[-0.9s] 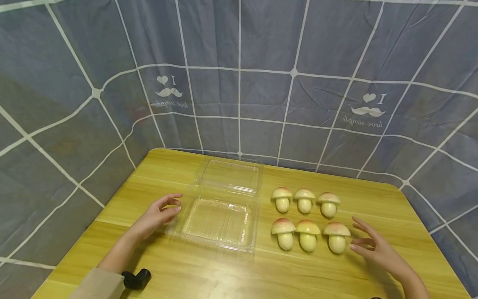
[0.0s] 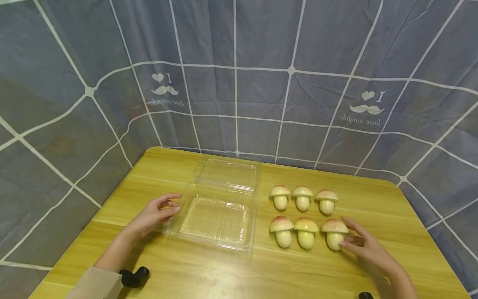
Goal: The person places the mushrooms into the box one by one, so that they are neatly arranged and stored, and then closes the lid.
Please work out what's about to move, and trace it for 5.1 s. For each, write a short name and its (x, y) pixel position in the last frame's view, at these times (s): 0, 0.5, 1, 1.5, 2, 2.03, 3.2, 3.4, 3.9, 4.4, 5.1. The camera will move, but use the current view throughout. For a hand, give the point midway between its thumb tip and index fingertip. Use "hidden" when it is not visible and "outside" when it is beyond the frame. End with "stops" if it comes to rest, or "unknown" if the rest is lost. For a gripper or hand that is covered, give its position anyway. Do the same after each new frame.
cream mushroom with pink-tinged cap: (335, 233) (334, 233) (334, 233) (335, 233) (337, 233) (337, 233) (335, 224) (334, 223) (329, 220) (322, 215) (315, 211)
right hand: (340, 231) (335, 229) (334, 229) (336, 229) (338, 229) (337, 229) (336, 219) (334, 219) (329, 216) (322, 210) (316, 206)

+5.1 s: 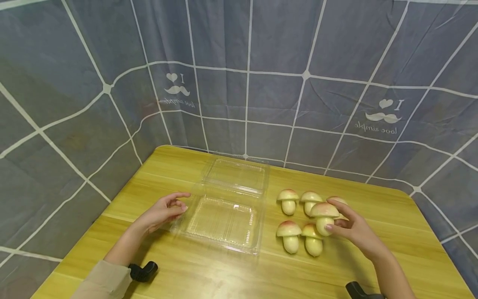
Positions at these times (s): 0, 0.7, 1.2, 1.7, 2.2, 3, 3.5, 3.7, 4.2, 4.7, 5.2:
cream mushroom with pink-tinged cap: (324, 218) (307, 215) (298, 209) (285, 205) (270, 202) (245, 203) (231, 204) (225, 206) (211, 211) (207, 209) (207, 208)
right hand: (325, 213) (307, 211) (298, 207) (285, 201) (269, 198) (243, 199) (229, 200) (223, 202) (208, 207) (203, 206) (203, 205)

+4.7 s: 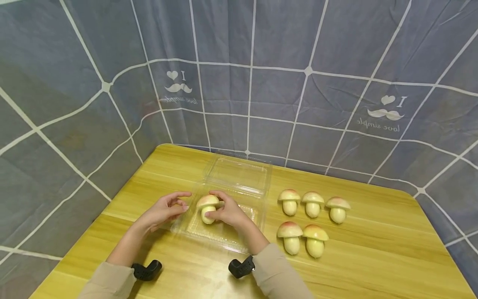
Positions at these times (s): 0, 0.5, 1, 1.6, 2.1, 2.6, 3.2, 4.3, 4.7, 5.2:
right hand: (204, 204) (204, 203) (205, 201) (204, 200) (205, 200) (207, 198) (213, 196) (270, 198) (299, 202) (322, 217)

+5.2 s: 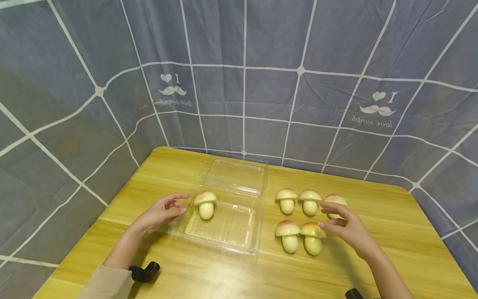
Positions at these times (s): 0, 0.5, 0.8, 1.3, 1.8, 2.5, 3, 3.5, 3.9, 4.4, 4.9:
yellow mushroom with orange-tinged cap: (313, 237) (313, 237) (313, 237) (313, 237) (313, 237) (313, 236) (313, 236) (313, 236) (315, 233) (318, 227) (317, 221)
right hand: (319, 214) (326, 227) (326, 234) (320, 235) (317, 236) (314, 234) (314, 234) (315, 233) (317, 230) (320, 224) (319, 218)

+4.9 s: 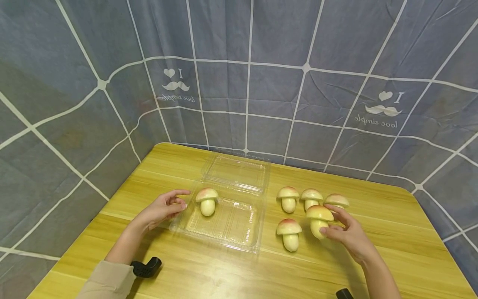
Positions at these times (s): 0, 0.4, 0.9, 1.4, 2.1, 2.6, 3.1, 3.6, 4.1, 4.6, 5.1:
yellow mushroom with orange-tinged cap: (320, 221) (311, 216) (292, 209) (270, 204) (246, 204) (233, 204) (227, 206) stops
right hand: (321, 218) (313, 213) (293, 205) (270, 201) (245, 200) (232, 201) (226, 202) stops

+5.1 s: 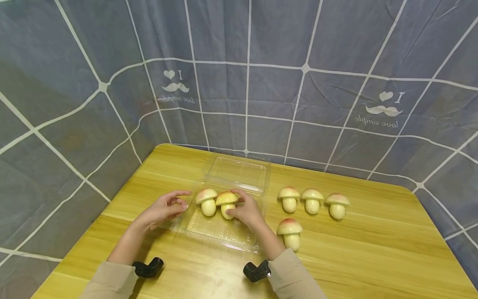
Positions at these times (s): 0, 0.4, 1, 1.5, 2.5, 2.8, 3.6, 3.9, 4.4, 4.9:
right hand: (226, 201) (227, 201) (237, 196) (257, 195) (298, 219) (300, 225) (296, 230) (293, 231) stops

